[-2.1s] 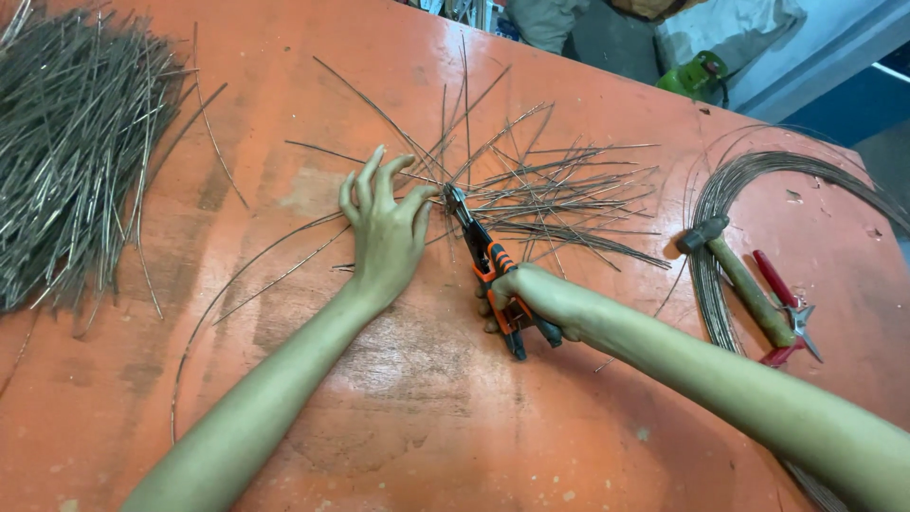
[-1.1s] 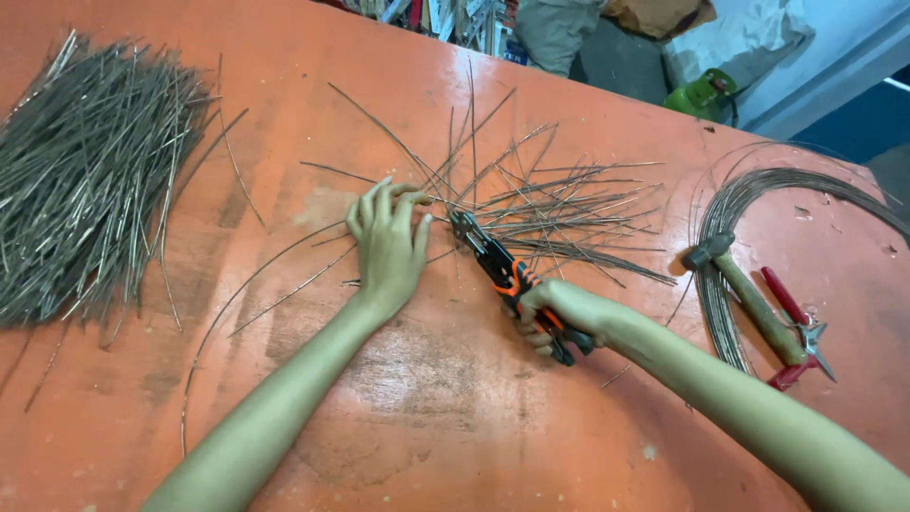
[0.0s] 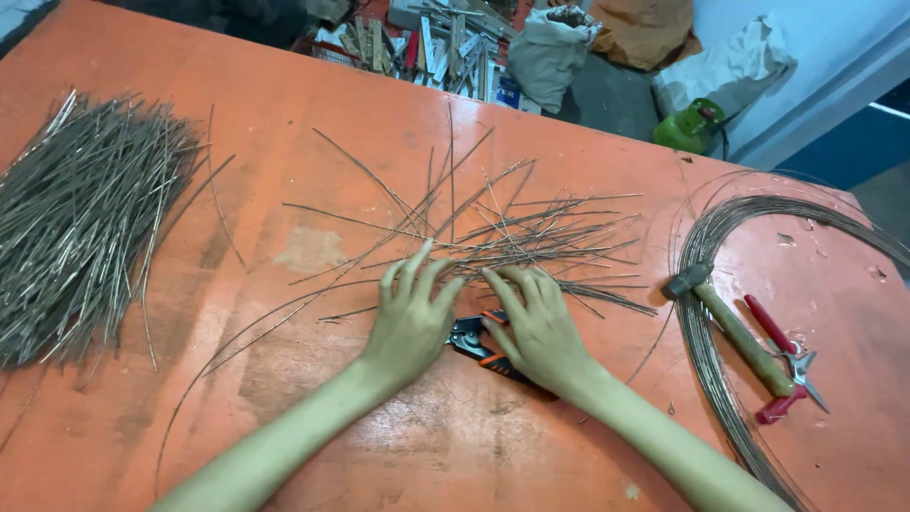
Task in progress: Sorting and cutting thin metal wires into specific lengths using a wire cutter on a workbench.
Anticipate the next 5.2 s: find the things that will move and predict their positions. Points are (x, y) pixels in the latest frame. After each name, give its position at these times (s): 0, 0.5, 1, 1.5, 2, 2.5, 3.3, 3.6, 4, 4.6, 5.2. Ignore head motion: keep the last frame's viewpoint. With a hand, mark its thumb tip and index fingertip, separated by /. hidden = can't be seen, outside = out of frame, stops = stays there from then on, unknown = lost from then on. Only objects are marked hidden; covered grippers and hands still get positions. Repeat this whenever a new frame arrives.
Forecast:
long curved thin metal wire: (284, 306) (335, 291) (379, 282) (390, 285) (372, 290) (313, 256) (302, 305) (288, 291) (308, 297) (310, 291) (303, 291)
left hand: (452, 302)/(462, 282) (463, 309)/(481, 272) (396, 277)/(397, 261) (426, 283)/(421, 257) (404, 287)/(409, 269) (443, 192)/(451, 187) (451, 292)/(448, 285) (462, 294)/(463, 284) (456, 301)/(465, 291) (451, 315)/(458, 300) (454, 297)/(453, 267)
right hand: (480, 320)/(483, 271) (516, 294)/(529, 292) (578, 270)/(591, 280) (562, 279)/(580, 261) (517, 291)/(535, 281) (548, 256)/(552, 248) (549, 297)/(570, 310) (524, 294)/(548, 305) (523, 296)/(549, 308) (524, 306)/(543, 318) (518, 276)/(534, 277)

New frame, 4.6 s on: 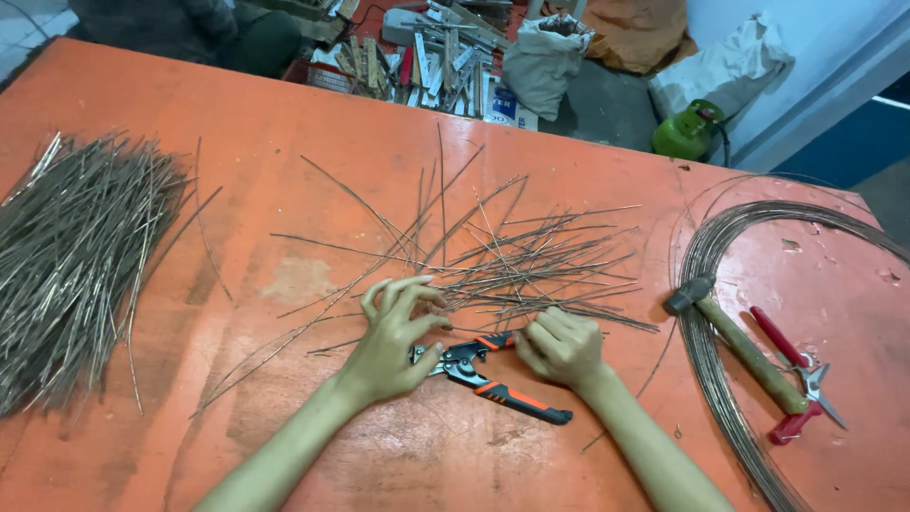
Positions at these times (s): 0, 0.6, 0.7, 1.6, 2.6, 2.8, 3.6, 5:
left hand: (441, 347)/(447, 331) (444, 327)/(442, 296) (440, 326)/(447, 299) (464, 353)/(467, 330) (436, 311)/(433, 303) (424, 306)/(422, 291) (428, 330)/(441, 303) (420, 316)/(397, 283)
right hand: (516, 333)/(537, 345) (510, 301)/(526, 301) (508, 310)/(524, 306) (496, 321)/(532, 332) (516, 302)/(532, 311) (498, 318)/(502, 281) (512, 313)/(520, 306) (491, 289)/(510, 246)

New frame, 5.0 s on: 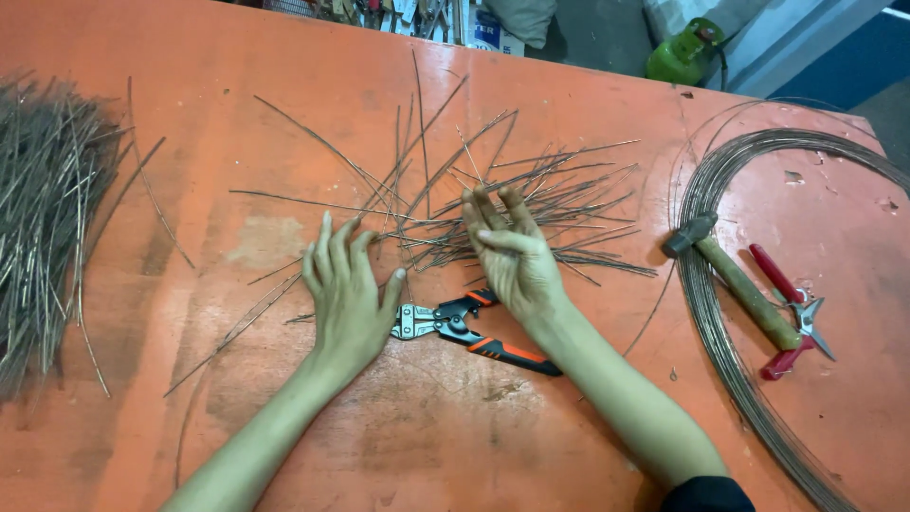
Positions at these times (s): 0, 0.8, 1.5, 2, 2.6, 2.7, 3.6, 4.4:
left hand: (406, 274)/(378, 239) (408, 273)/(380, 239) (413, 273)/(382, 239) (427, 281)/(384, 236) (422, 276)/(385, 236) (422, 276)/(385, 236) (396, 271)/(381, 241) (392, 269)/(386, 249)
right hand: (482, 241)/(501, 193) (486, 222)/(493, 197) (474, 236)/(479, 214) (435, 272)/(454, 254) (436, 268)/(453, 251) (437, 268)/(452, 250) (433, 243)/(473, 172) (448, 229)/(491, 157)

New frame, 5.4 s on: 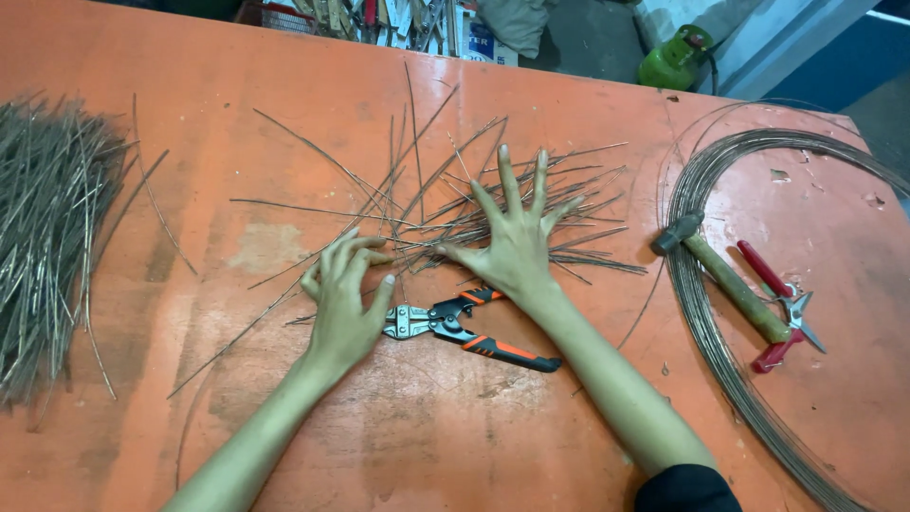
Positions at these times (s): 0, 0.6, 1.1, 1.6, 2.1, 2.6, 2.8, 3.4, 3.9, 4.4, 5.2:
orange and black wire cutter: (465, 324) (465, 324) (465, 324) (465, 324) (466, 313) (471, 306) (468, 294) (454, 291) (459, 295) (466, 291) (478, 321)
long curved thin metal wire: (252, 319) (255, 322) (237, 332) (235, 339) (234, 346) (229, 359) (225, 353) (227, 348) (223, 355) (223, 357) (271, 429)
left hand: (393, 281)/(392, 266) (391, 280)/(384, 261) (393, 268)/(386, 272) (383, 262)/(375, 263) (378, 258)/(377, 251) (374, 267)/(379, 253) (359, 258)/(367, 239) (358, 245)/(360, 241) (366, 251)/(371, 241) (368, 251)/(371, 243) (430, 296)/(437, 279)
right hand: (429, 251)/(467, 186) (434, 238)/(478, 187) (430, 251)/(479, 155) (466, 352)/(458, 274) (486, 320)/(472, 283) (473, 347)/(466, 337) (458, 330)/(460, 323) (443, 329)/(453, 326) (452, 338)/(464, 342) (455, 326)/(474, 337) (453, 287)/(470, 282)

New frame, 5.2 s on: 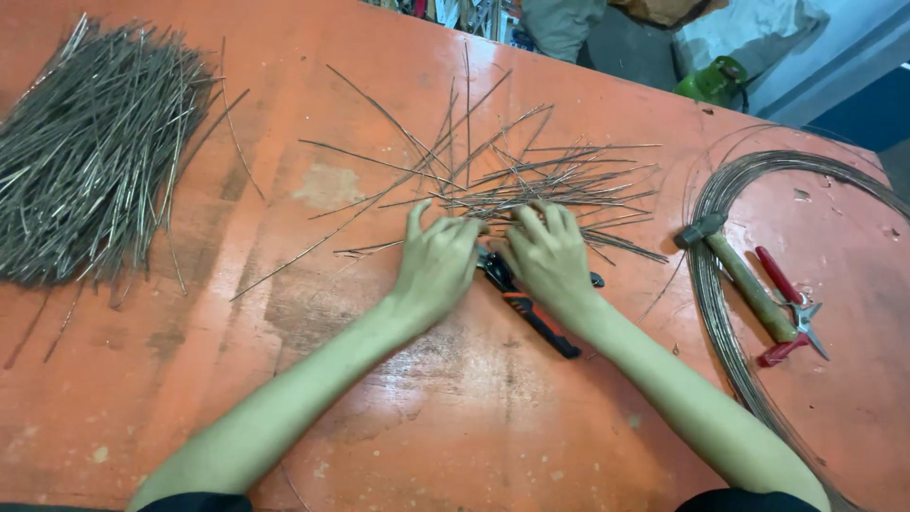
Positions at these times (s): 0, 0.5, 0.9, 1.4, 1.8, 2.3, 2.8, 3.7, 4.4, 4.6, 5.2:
orange and black wire cutter: (509, 282) (509, 282) (509, 282) (509, 282) (509, 282) (509, 282) (509, 282) (509, 282) (509, 282) (516, 279) (550, 286)
long curved thin metal wire: (320, 341) (331, 409) (335, 392) (402, 351) (398, 348) (418, 359) (412, 369) (418, 361) (431, 354) stops
left hand: (474, 246)/(483, 231) (431, 236)/(445, 226) (448, 236)/(448, 235) (447, 241)/(455, 221) (434, 252)/(456, 223) (445, 288)/(453, 262) (438, 298)/(454, 273) (443, 291)/(460, 265) (454, 282)/(454, 277) (453, 277)/(450, 275) (451, 272)/(447, 268)
right hand: (496, 241)/(511, 238) (533, 218)/(551, 204) (484, 226)/(499, 214) (517, 236)/(533, 190) (518, 261)/(524, 226) (489, 223)/(505, 207) (486, 231)/(507, 167) (494, 221)/(501, 192) (515, 329)/(543, 255) (529, 329)/(542, 265) (573, 307)/(558, 285)

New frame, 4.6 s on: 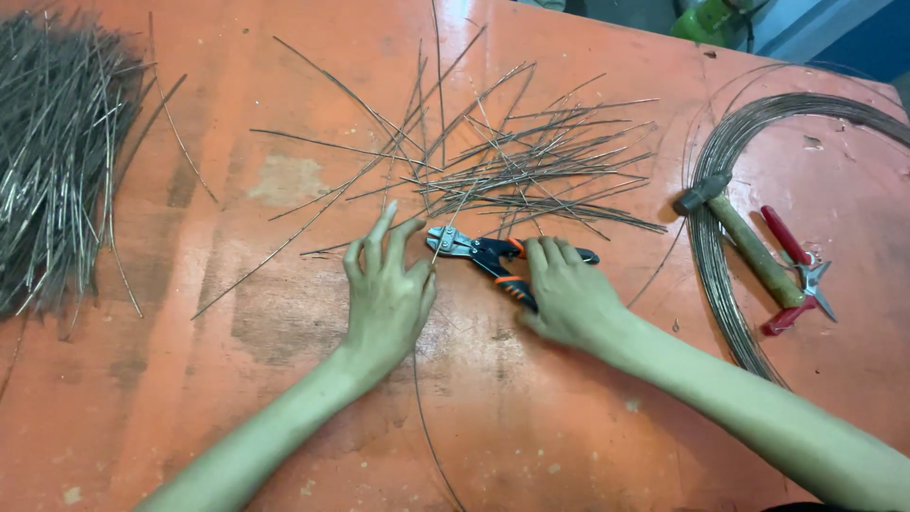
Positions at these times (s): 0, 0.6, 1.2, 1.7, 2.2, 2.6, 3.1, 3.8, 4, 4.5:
orange and black wire cutter: (503, 263) (537, 274) (551, 251) (530, 255) (516, 264) (521, 254) (501, 263) (493, 256) stops
long curved thin metal wire: (414, 356) (415, 354) (413, 344) (420, 347) (409, 355) (414, 354) (431, 354) (495, 275) (495, 268) (485, 252)
left hand: (430, 274)/(427, 272) (427, 268)/(422, 266) (424, 263)/(420, 262) (429, 261)/(429, 265) (421, 266)/(417, 268) (421, 267)/(415, 263) (428, 262)/(420, 254) (462, 223)/(443, 182) (491, 263)/(476, 242) (480, 246)/(459, 229)
right hand: (519, 316)/(529, 247) (561, 298)/(546, 272) (570, 286)/(567, 273) (545, 287)/(546, 279) (531, 293)/(527, 286) (535, 292)/(538, 265) (483, 299)/(504, 223) (494, 290)/(496, 280) (512, 283)/(509, 271) (496, 264)/(498, 259)

